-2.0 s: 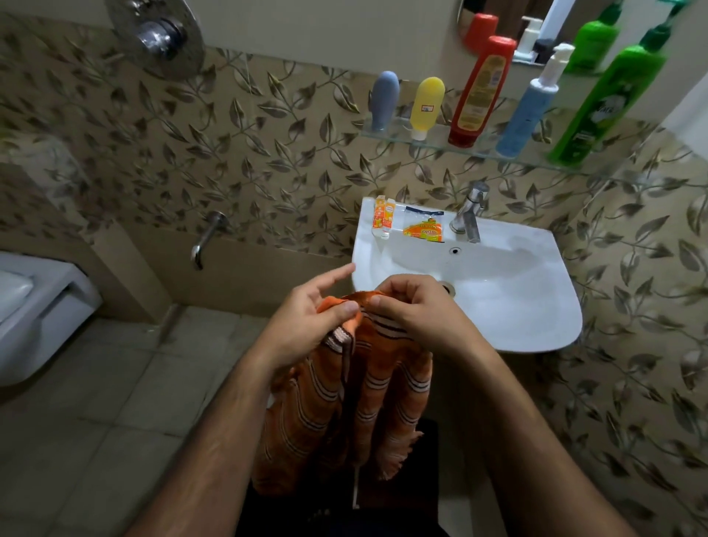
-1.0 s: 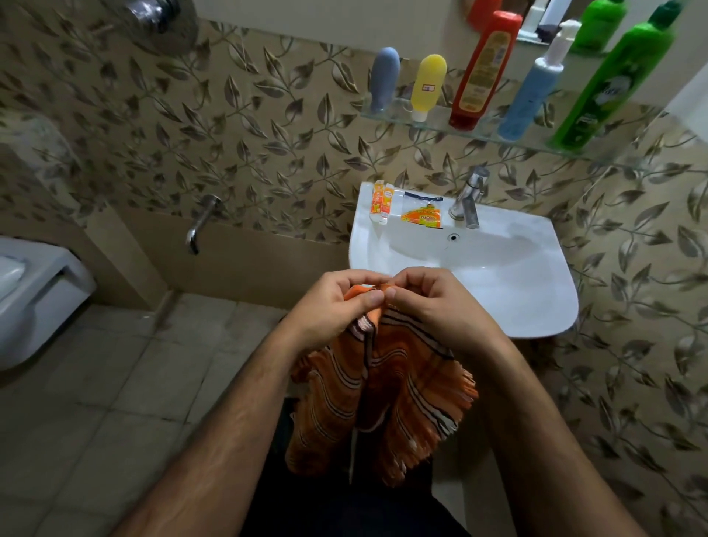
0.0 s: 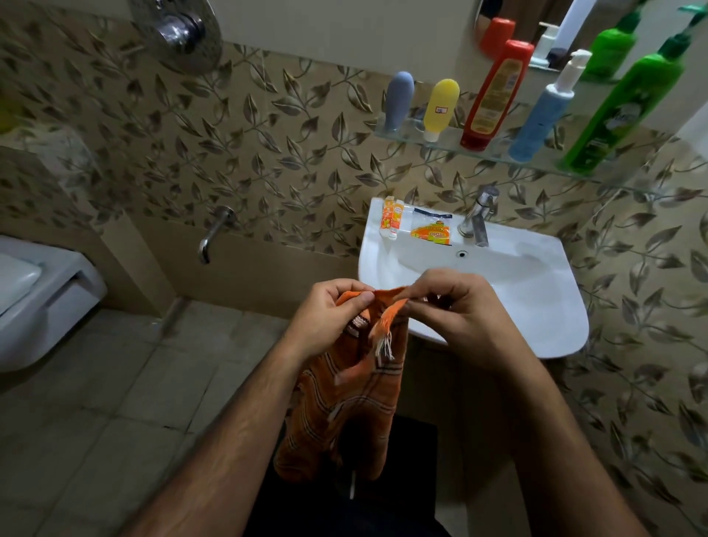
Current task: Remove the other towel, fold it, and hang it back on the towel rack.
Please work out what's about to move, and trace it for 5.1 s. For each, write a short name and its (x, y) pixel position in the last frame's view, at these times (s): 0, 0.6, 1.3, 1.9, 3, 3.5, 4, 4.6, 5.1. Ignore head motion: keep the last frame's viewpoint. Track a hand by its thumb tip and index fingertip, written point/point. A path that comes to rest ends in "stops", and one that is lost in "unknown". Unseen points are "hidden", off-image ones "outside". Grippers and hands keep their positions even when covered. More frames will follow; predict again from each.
orange plaid towel: (348, 387) (362, 391) (360, 403) (354, 390) (332, 387) (378, 374) (372, 366) (338, 367) (319, 341)
left hand: (370, 294)/(377, 295) (357, 290)/(359, 300) (360, 280)/(385, 306) (355, 299)/(362, 309) (319, 254)/(328, 264) (295, 229)/(309, 239) (266, 243)/(280, 255) (339, 266)/(328, 273) (329, 211)/(316, 223)
right hand: (397, 307)/(392, 304) (364, 320)/(368, 325) (367, 302)/(370, 314) (346, 337)/(360, 335) (339, 342)/(338, 339) (362, 340)/(367, 344) (388, 299)/(392, 309) (361, 272)/(366, 281) (349, 322)/(350, 312)

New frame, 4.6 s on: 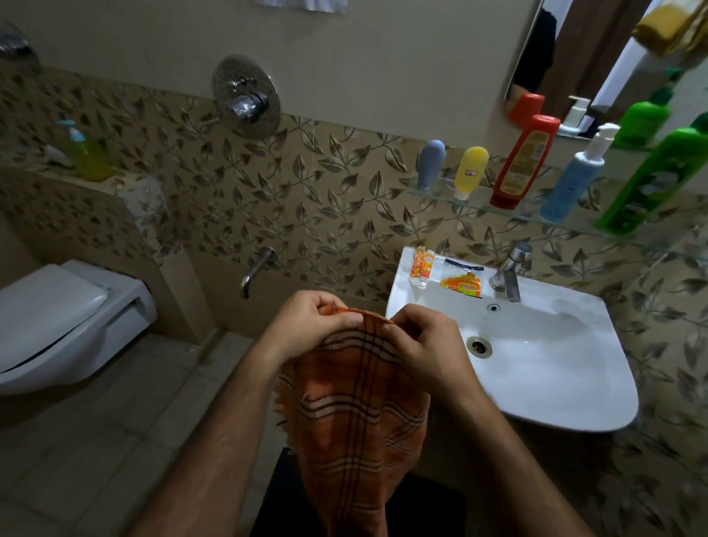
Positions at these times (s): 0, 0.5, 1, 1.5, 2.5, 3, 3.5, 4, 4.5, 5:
orange plaid towel: (354, 415) (338, 388) (359, 385) (362, 395) (350, 417) (347, 383) (350, 387) (357, 405) (373, 417) (364, 421)
left hand: (363, 316)/(352, 322) (356, 267)/(343, 278) (310, 241)/(299, 254) (309, 266)/(298, 279) (367, 307)/(370, 308) (343, 292)/(346, 291) (341, 286)/(345, 287) (334, 303)/(335, 305) (364, 346)/(364, 298) (371, 338)/(370, 337)
right hand: (383, 324)/(387, 333) (368, 371)/(370, 361) (395, 355)/(394, 356) (440, 355)/(435, 364) (387, 370)/(390, 368) (404, 350)/(397, 346) (397, 360)/(390, 355) (418, 369)/(412, 370) (398, 335)/(398, 349) (387, 376)/(395, 377)

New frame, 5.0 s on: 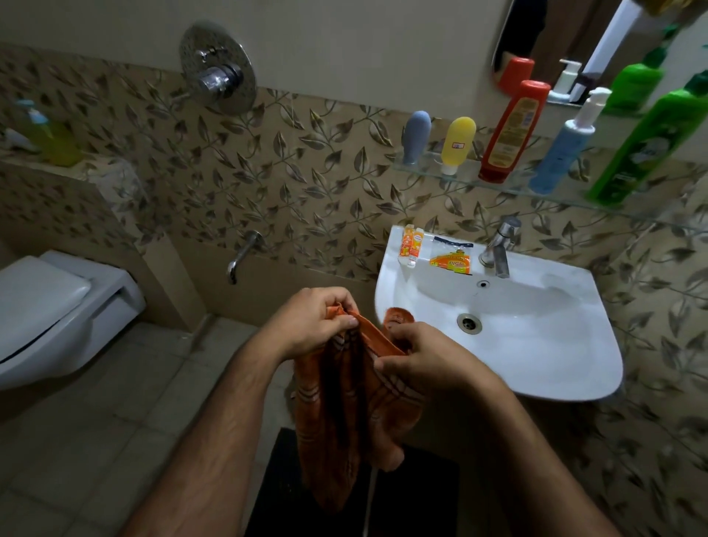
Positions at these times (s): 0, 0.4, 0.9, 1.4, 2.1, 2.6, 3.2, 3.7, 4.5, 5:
orange plaid towel: (352, 404) (340, 386) (355, 397) (345, 386) (350, 414) (360, 411) (335, 377) (339, 403) (334, 390) (343, 395)
left hand: (357, 321)/(355, 321) (330, 311)/(327, 312) (324, 314)/(324, 313) (320, 308)/(318, 310) (362, 349)/(378, 304) (366, 320)/(367, 321) (342, 307)/(343, 310) (339, 309)/(340, 310) (353, 276)/(348, 259) (345, 306)/(342, 282)
right hand: (374, 359)/(382, 359) (389, 355)/(392, 358) (407, 341)/(408, 343) (409, 355)/(422, 362) (373, 335)/(374, 340) (410, 338)/(409, 312) (397, 338)/(406, 341) (392, 335)/(384, 316) (361, 341)/(365, 342) (368, 331)/(363, 332)

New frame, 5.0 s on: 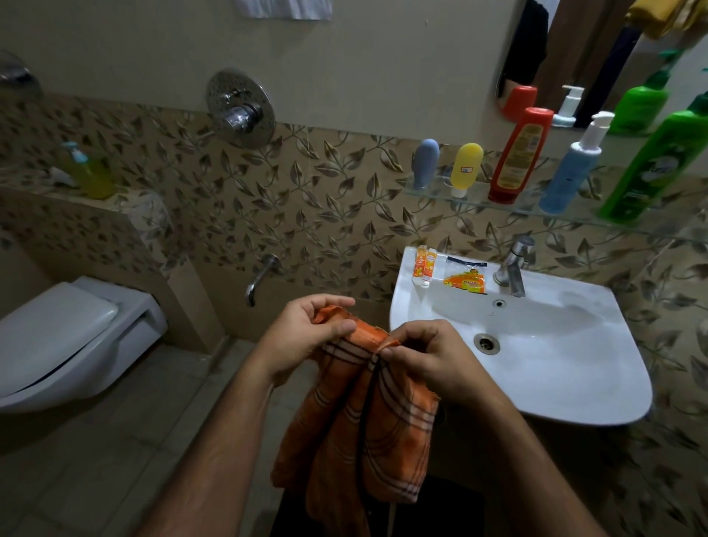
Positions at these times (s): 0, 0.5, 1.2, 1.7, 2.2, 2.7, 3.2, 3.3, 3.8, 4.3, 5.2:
orange plaid towel: (360, 415) (398, 407) (379, 417) (391, 421) (366, 369) (354, 365) (352, 363) (350, 364) (361, 350) (351, 345) (356, 250)
left hand: (360, 326)/(356, 304) (356, 311)/(357, 312) (386, 320)/(392, 327) (380, 317)/(387, 322) (323, 253)/(334, 263) (308, 242)/(311, 260) (296, 245)/(303, 259) (286, 250)/(293, 261) (227, 268)/(234, 268) (214, 215)/(225, 223) (177, 108)/(239, 144)
right hand: (382, 351)/(377, 353) (404, 346)/(406, 348) (382, 334)/(396, 325) (377, 322)/(395, 316) (403, 316)/(409, 361) (454, 350)/(463, 337) (462, 356)/(470, 354) (452, 362)/(462, 370) (471, 276)/(446, 272) (468, 258)/(468, 268) (475, 91)/(457, 96)

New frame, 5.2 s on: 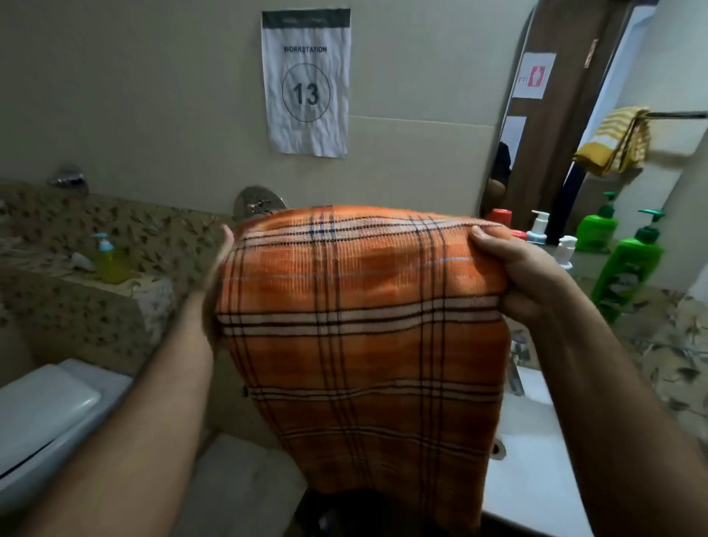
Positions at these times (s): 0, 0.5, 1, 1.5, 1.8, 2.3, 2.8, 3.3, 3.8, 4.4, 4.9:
orange plaid towel: (371, 354) (387, 401) (373, 418) (389, 411) (387, 418) (364, 411) (378, 404) (377, 385) (371, 374) (375, 372) (403, 335)
left hand: (229, 232)/(275, 260) (311, 335)/(316, 339) (306, 304)/(315, 319) (251, 299)/(316, 319) (304, 349)/(310, 342) (305, 326)/(304, 322) (288, 334)/(274, 314) (298, 316)/(285, 260) (291, 294)/(265, 270) (291, 291)/(292, 273) (297, 240)/(303, 243)
right hand: (467, 233)/(452, 234) (482, 258)/(467, 259) (484, 319)/(460, 315) (468, 300)/(452, 300) (470, 316)/(455, 318) (459, 356)/(452, 358) (473, 317)/(466, 321) (479, 302)/(481, 272) (459, 305)/(470, 278) (477, 308)/(473, 305) (525, 228)/(509, 238)

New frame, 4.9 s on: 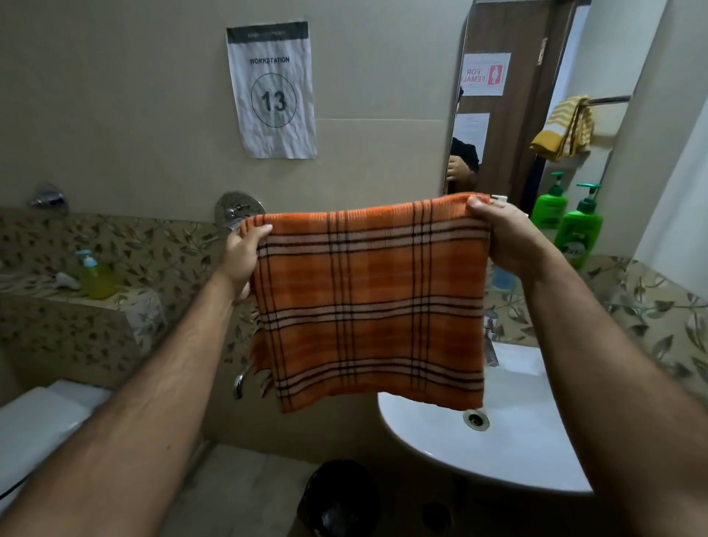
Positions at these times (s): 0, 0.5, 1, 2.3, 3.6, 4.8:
orange plaid towel: (371, 304) (365, 328) (385, 328) (379, 360) (366, 330) (337, 370)
left hand: (269, 229)/(275, 230) (278, 260)/(283, 262) (298, 277)/(319, 297) (308, 332)/(308, 327) (320, 301)/(312, 300) (281, 295)/(287, 317)
right hand: (465, 201)/(455, 211) (438, 273)/(430, 265) (440, 241)/(435, 238) (439, 305)/(440, 312) (383, 257)/(386, 259) (378, 275)/(378, 271)

